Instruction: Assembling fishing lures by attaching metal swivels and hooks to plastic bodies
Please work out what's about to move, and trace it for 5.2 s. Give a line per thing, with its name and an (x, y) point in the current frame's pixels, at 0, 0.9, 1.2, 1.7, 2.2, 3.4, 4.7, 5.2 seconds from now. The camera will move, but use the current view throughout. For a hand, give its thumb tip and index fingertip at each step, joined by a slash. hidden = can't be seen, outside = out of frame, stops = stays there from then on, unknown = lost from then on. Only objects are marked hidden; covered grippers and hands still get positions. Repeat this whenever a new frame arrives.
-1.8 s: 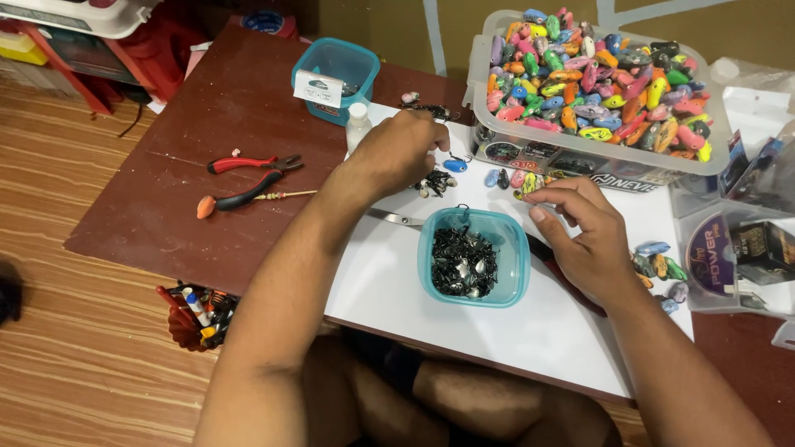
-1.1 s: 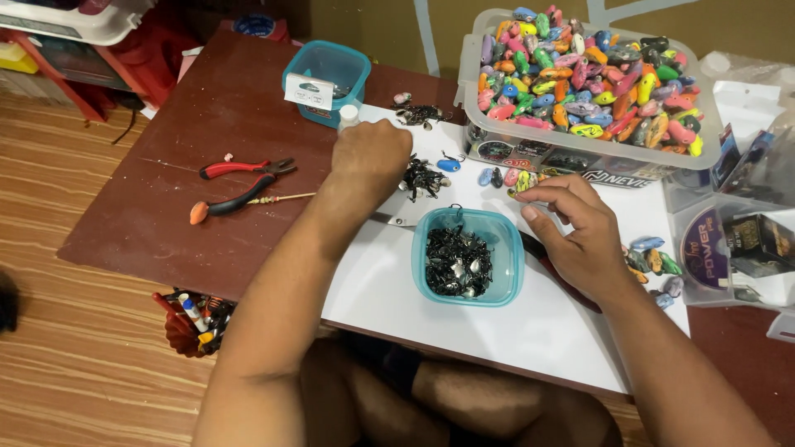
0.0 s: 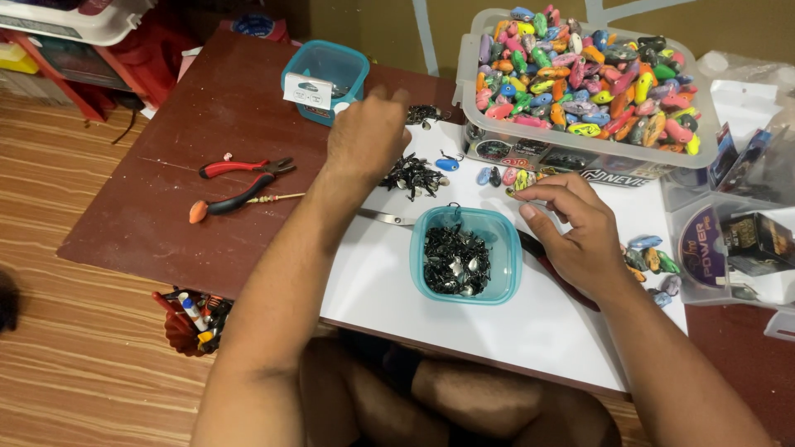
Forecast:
black swivel with silver blade: hidden (342, 55) (355, 73) hidden hidden (401, 158) stops
left hand: (396, 131)/(395, 109) (341, 76)/(340, 67) (351, 88)/(352, 78) (360, 85)/(361, 76) (362, 98)/(362, 85) (480, 217)/(486, 190) (446, 208)/(463, 212) (443, 209)/(462, 214)
right hand: (524, 206)/(518, 193) (520, 214)/(515, 201) (523, 213)/(516, 200) (533, 208)/(524, 198) (536, 207)/(524, 197) (547, 210)/(541, 193) (543, 216)/(536, 203) (541, 217)/(536, 203)

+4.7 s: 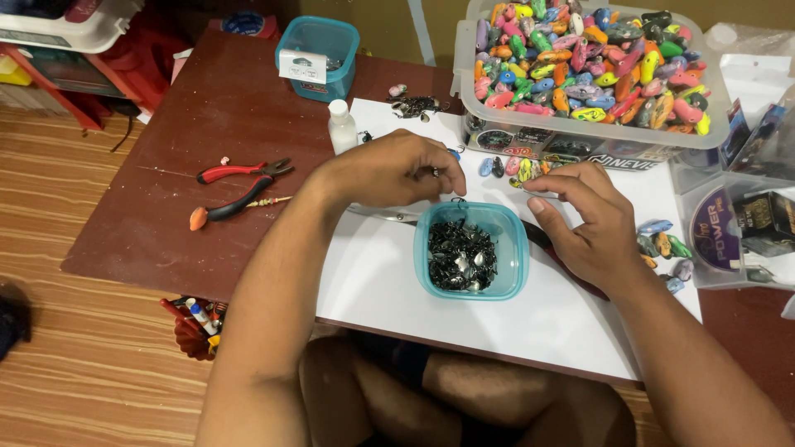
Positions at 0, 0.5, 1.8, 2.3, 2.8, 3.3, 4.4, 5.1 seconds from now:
black swivel and hook with silver blade: (456, 200) (449, 199) (523, 213) (523, 209) (530, 207) (531, 211) (495, 206) hidden
left hand: (436, 192)/(453, 195) (434, 193)/(453, 197) (500, 205)/(510, 205) (504, 209)/(518, 200) (501, 208)/(514, 205) (509, 208)/(523, 206) (485, 193)/(486, 193) (472, 141)/(493, 133)
right hand: (534, 195)/(527, 182) (533, 196)/(527, 182) (527, 212)/(532, 197) (524, 218)/(529, 196) (527, 210)/(530, 193) (531, 214)/(543, 220) (516, 215)/(523, 206) (521, 209)/(525, 201)

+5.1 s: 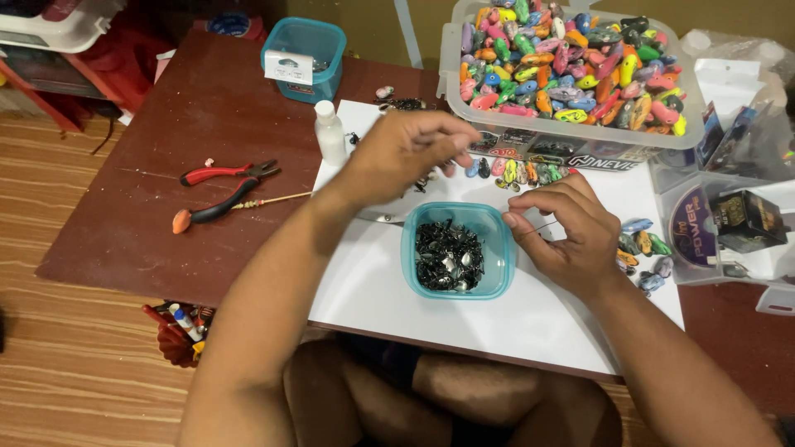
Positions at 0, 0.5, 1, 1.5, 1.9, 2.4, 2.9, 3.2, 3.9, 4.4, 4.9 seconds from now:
black swivel and hook with silver blade: hidden hidden hidden hidden (508, 196) (505, 194) (491, 190) (488, 186) (490, 191) (496, 194) hidden
left hand: (461, 141)/(481, 133) (505, 175)/(532, 160) (509, 180)/(534, 164) (507, 175)/(524, 175) (504, 183)/(518, 178) (502, 176)/(510, 159) (498, 181)/(504, 153) (494, 173)/(503, 155) (495, 177)/(508, 158) (502, 173)/(514, 157) (510, 185)/(527, 171)
right hand: (509, 208)/(513, 200) (496, 207)/(504, 198) (493, 202)/(504, 202) (502, 197)/(508, 198) (511, 194)/(516, 196) (510, 196)/(515, 193) (587, 186)/(582, 155) (599, 230)/(579, 209) (573, 212)/(558, 195) (542, 189)/(530, 172) (526, 199)/(536, 164)

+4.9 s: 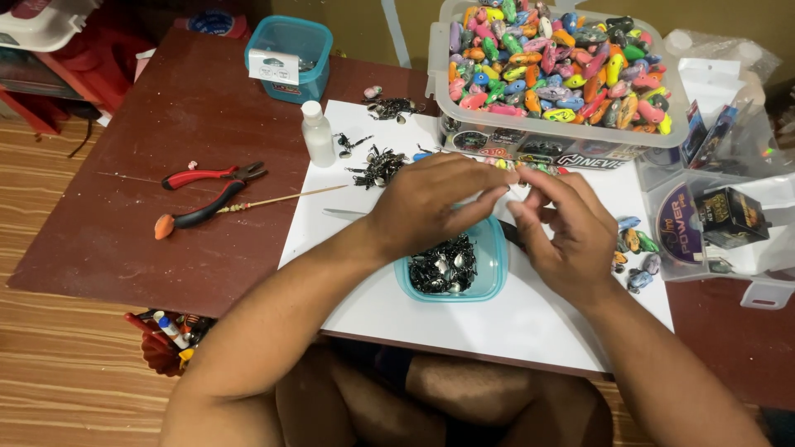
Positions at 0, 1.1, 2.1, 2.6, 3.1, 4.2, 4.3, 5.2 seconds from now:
black swivel and hook with silver blade: hidden (492, 224) (498, 214) (497, 219) (511, 191) (493, 205) stops
left hand: (500, 188)/(517, 173) (497, 208)/(516, 202) (496, 201)/(499, 198) (505, 207)/(503, 202) (504, 206)/(509, 198) (455, 212)/(469, 212) (456, 223)/(466, 227) (470, 257)/(462, 248)
right hand: (516, 201)/(526, 166) (502, 206)/(503, 183) (520, 202)/(518, 191) (519, 207)/(519, 191) (530, 201)/(528, 184) (520, 205)/(514, 195) (509, 220)/(507, 211) (497, 229)/(490, 226)

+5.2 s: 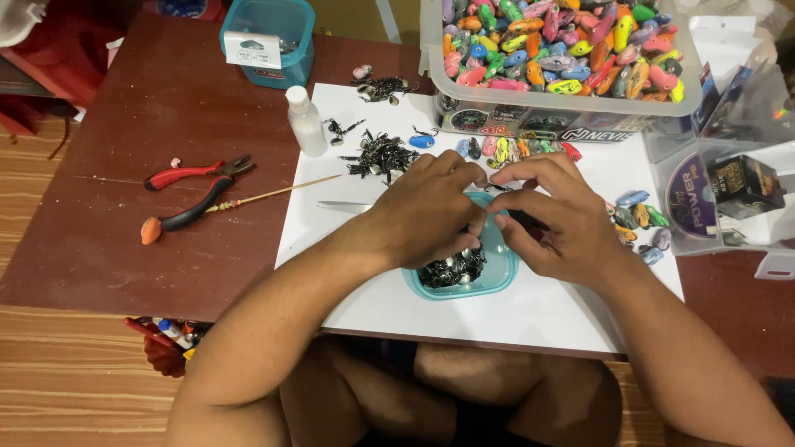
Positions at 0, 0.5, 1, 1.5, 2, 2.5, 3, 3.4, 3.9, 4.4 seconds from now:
tangled bunch of black swivels: hidden hidden hidden (456, 223) (495, 206) (509, 199) (507, 199) (513, 191) (510, 180) (489, 146)
left hand: (470, 241)/(462, 233) (481, 235)/(469, 233) (475, 232)/(468, 225) (459, 231)/(461, 222) (472, 197)/(478, 191) (495, 210)/(504, 200) (497, 218)/(495, 199) (497, 217)/(487, 205) (496, 190)/(475, 177) (494, 170)/(491, 126)
right hand: (498, 211)/(490, 208) (499, 207)/(494, 206) (503, 203)/(501, 203) (513, 197)/(509, 198) (513, 199)/(509, 193) (515, 194)/(516, 180) (520, 190)/(515, 181) (530, 185)/(523, 174) (538, 180)/(534, 168) (506, 208)/(502, 200)

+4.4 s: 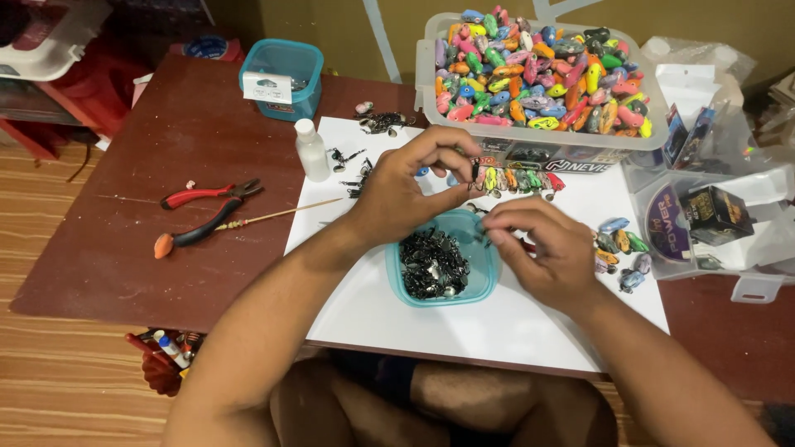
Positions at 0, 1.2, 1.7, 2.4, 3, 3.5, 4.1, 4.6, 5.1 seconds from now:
tangled bunch of black swivels: (475, 171) (502, 200) (455, 188) (450, 186) (466, 188) (474, 187) (445, 172) (435, 167) (425, 171)
small black swivel: hidden hidden hidden hidden hidden (502, 198) (513, 192) (492, 214) (467, 239)
left hand: (479, 193)/(476, 154) (489, 202)/(494, 203) (484, 198)/(489, 191) (481, 190)/(477, 183) (479, 199)/(510, 166) (485, 197)/(498, 167) (475, 166)/(495, 161) (480, 165)/(485, 156) (473, 179)/(470, 148)
right hand: (492, 228)/(488, 221) (516, 206)/(516, 197) (536, 197)/(538, 188) (531, 199)/(543, 190) (531, 198)/(535, 186) (514, 209)/(515, 194) (528, 197)/(532, 189) (516, 217)/(527, 211) (482, 241)/(484, 242)

